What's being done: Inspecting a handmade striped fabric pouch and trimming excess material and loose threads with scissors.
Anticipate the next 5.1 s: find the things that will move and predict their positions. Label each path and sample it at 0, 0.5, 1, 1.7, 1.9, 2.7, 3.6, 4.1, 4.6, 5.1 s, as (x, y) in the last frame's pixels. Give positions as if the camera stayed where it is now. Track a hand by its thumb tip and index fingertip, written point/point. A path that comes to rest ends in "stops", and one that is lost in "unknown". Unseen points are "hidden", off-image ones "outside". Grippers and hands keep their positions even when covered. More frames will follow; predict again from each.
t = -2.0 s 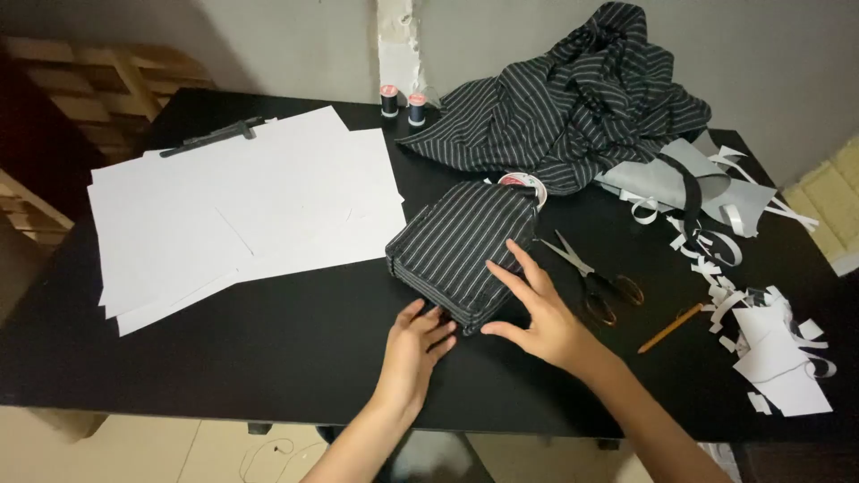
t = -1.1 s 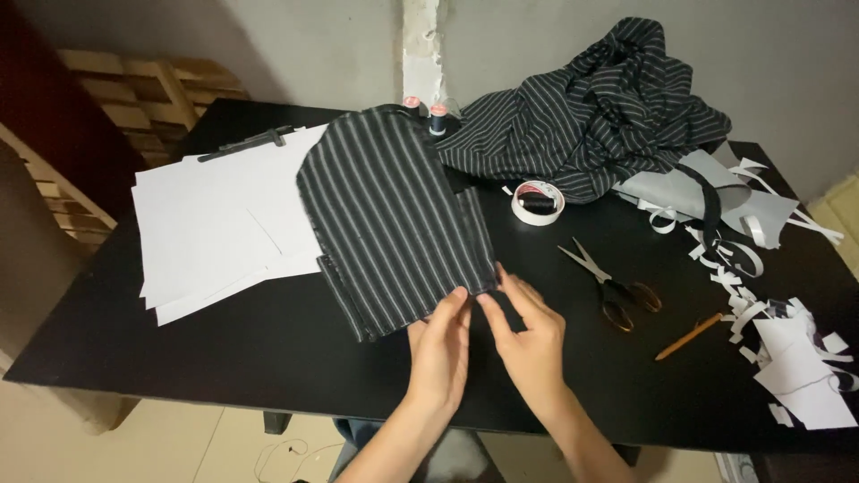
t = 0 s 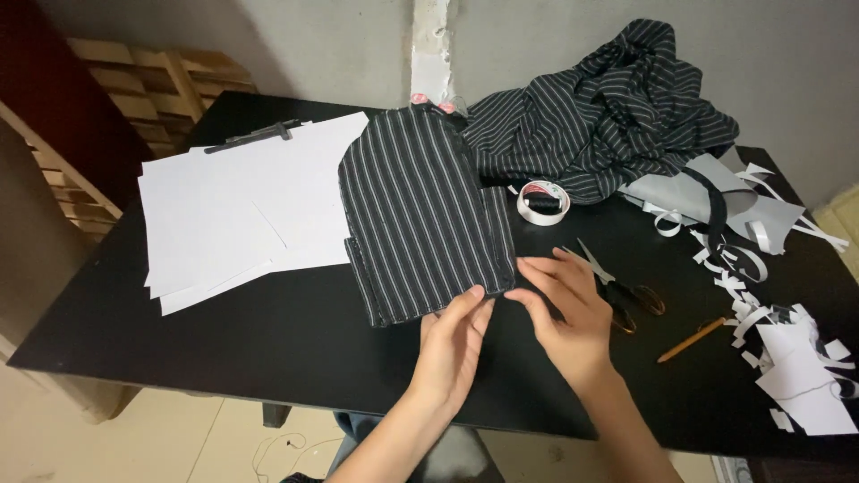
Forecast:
black striped fabric pouch: (425, 219) (444, 222) (454, 221) (455, 258) (453, 256) (449, 240) (446, 240) (450, 239) (452, 242) (458, 242)
left hand: (480, 288)/(485, 288) (489, 292)/(498, 287) (474, 278)/(520, 296) (480, 301)/(479, 297) (468, 327)/(481, 323) (476, 311)/(456, 307) (448, 294)/(456, 288) (462, 302)/(449, 293) (453, 299)/(446, 301) (492, 291)/(485, 298)
right hand: (512, 288)/(518, 270) (532, 279)/(529, 268) (529, 281)/(536, 276) (474, 329)/(490, 314) (466, 350)/(489, 344) (462, 325)/(469, 329) (457, 313)/(459, 318) (457, 320)/(464, 319) (472, 310)/(471, 314) (504, 310)/(516, 314)

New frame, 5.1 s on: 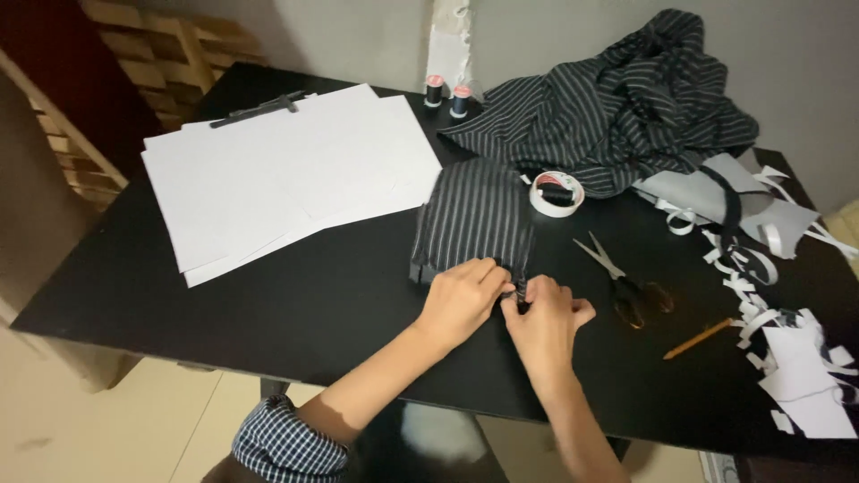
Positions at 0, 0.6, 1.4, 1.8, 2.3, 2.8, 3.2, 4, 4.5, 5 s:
black striped fabric pouch: (474, 228) (473, 223) (470, 209) (508, 196) (515, 222) (508, 226) (508, 230) (510, 229) (490, 235) (477, 230)
left hand: (507, 279)/(499, 286) (518, 277)/(513, 266) (508, 265)/(499, 265) (500, 225)/(494, 233) (499, 272)/(490, 286) (497, 260)/(474, 275) (508, 205)/(489, 215) (517, 270)/(506, 265) (424, 228)/(422, 220) (385, 201)/(424, 204)
right hand: (514, 300)/(527, 304) (537, 282)/(537, 276) (499, 290)/(510, 279) (525, 255)/(521, 257) (541, 280)/(536, 273) (546, 298)/(557, 298) (544, 300)/(554, 295) (549, 261)/(555, 242) (559, 267)/(573, 232) (534, 275)/(549, 245)

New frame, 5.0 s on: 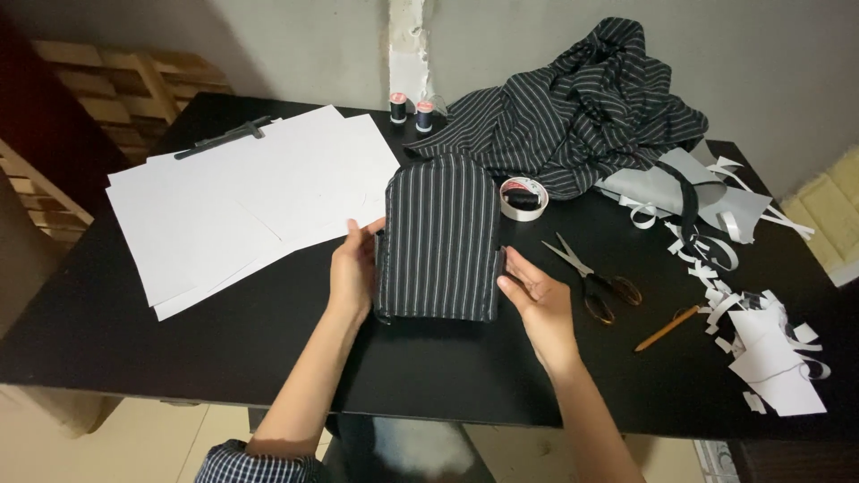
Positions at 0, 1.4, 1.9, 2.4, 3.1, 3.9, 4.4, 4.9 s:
black striped fabric pouch: (442, 241) (443, 224) (436, 217) (418, 214) (449, 220) (442, 207) (460, 209) (461, 265)
left hand: (348, 220)/(388, 220) (419, 260)/(363, 198) (395, 245)/(362, 203) (378, 235)/(365, 220) (441, 275)/(392, 217) (420, 262)/(397, 236) (437, 265)/(404, 242) (404, 249)/(400, 222)
right hand: (500, 281)/(513, 251) (565, 277)/(530, 290) (554, 302)/(527, 287) (562, 302)/(561, 314) (550, 281)/(517, 287) (557, 289)/(532, 274) (568, 285)/(559, 270) (597, 318)/(620, 290)

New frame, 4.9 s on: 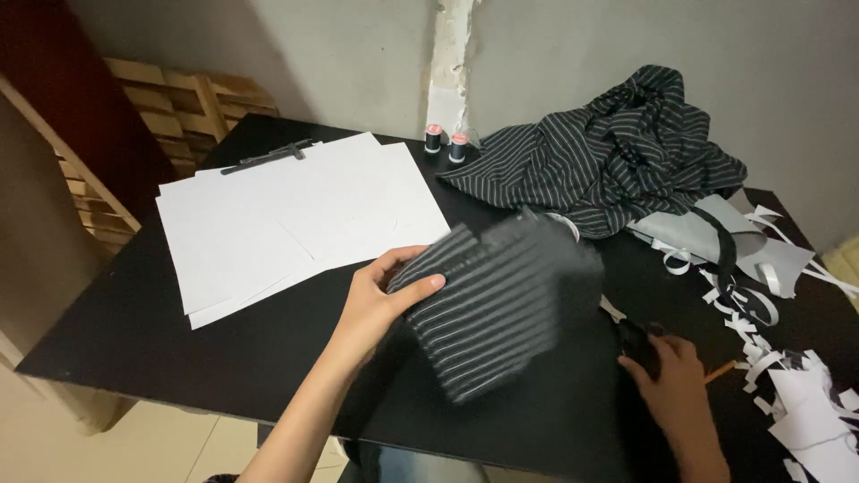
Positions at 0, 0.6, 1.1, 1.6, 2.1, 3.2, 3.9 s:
black striped fabric pouch: (494, 302) (440, 376) (434, 385) (439, 398) (445, 392) (462, 397) (427, 247)
scissors with black and amber handles: (628, 333) (627, 327) (628, 432) (594, 422) (594, 408) (598, 421) (611, 342)
left hand: (439, 282)/(435, 254) (429, 268)/(435, 254) (441, 282)/(446, 267) (456, 299)/(459, 288) (455, 289)/(457, 286) (464, 321)/(467, 285) (401, 316)/(372, 259)
right hand: (624, 363)/(649, 336) (642, 359)/(652, 333) (630, 479)/(637, 481) (601, 477)/(610, 482) (611, 453)/(641, 439) (608, 472)/(635, 451) (610, 369)/(636, 385)

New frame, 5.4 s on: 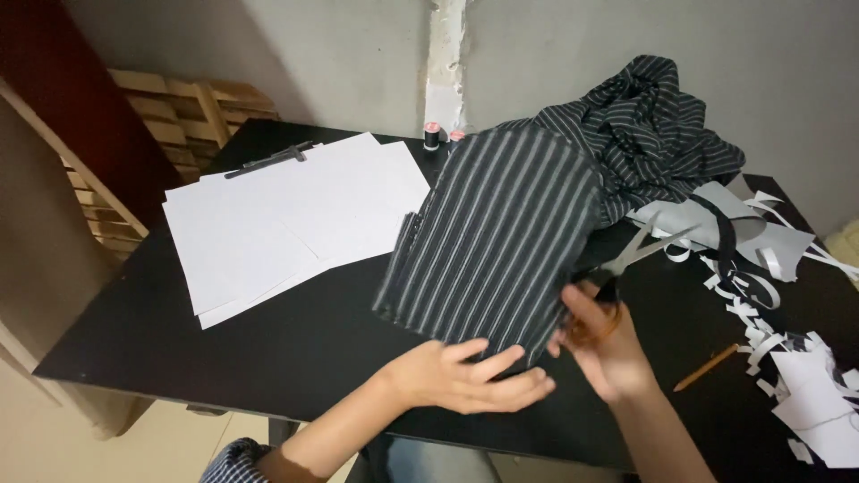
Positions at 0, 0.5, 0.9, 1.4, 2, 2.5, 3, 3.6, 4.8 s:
black striped fabric pouch: (494, 241) (475, 250) (472, 233) (468, 225) (459, 219) (461, 217) (459, 222) (453, 221) (448, 226)
scissors with black and amber handles: (613, 272) (587, 253) (596, 267) (593, 260) stops
left hand: (525, 400)/(550, 383) (454, 255)/(438, 220) (443, 248)/(438, 229) (439, 245)/(425, 213) (430, 241)/(417, 212) (429, 239)/(419, 216) (430, 237)/(420, 216) (430, 229)/(418, 214) (419, 226)/(406, 219)
right hand: (563, 297)/(574, 306) (538, 272)/(539, 256) (596, 292)/(619, 276) (553, 253)/(552, 231) (537, 250)/(530, 226) (542, 249)/(529, 227) (533, 264)/(523, 247) (507, 263)/(521, 231) (511, 264)/(510, 239)

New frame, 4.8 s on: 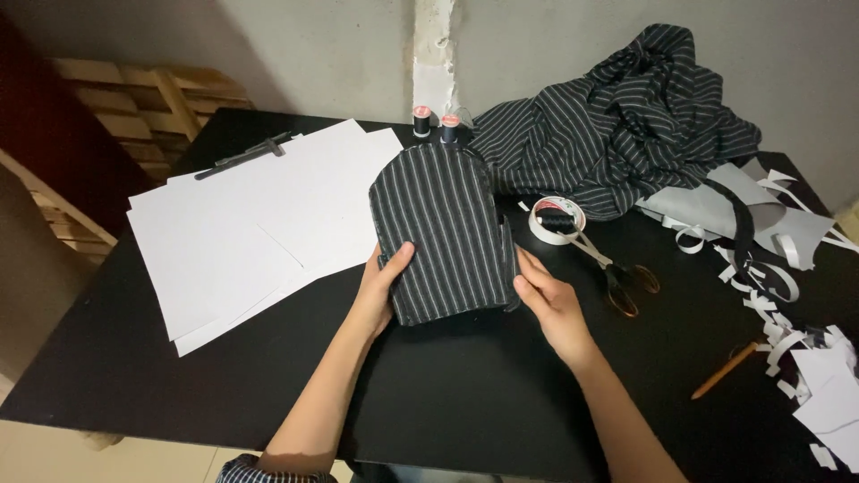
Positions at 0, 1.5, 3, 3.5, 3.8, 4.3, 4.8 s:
black striped fabric pouch: (444, 235) (486, 243) (444, 230) (447, 233) (444, 234) (455, 226) (413, 215)
left hand: (413, 240)/(397, 226) (446, 294)/(441, 251) (389, 227)/(401, 240) (413, 248)/(362, 214) (443, 273)/(405, 218) (455, 270)/(437, 229) (407, 270)/(378, 238)
right hand: (517, 276)/(515, 246) (541, 277)/(537, 271) (558, 274)/(531, 252) (525, 294)/(516, 281) (487, 298)/(485, 276) (481, 303)/(478, 280) (613, 299)/(631, 276)

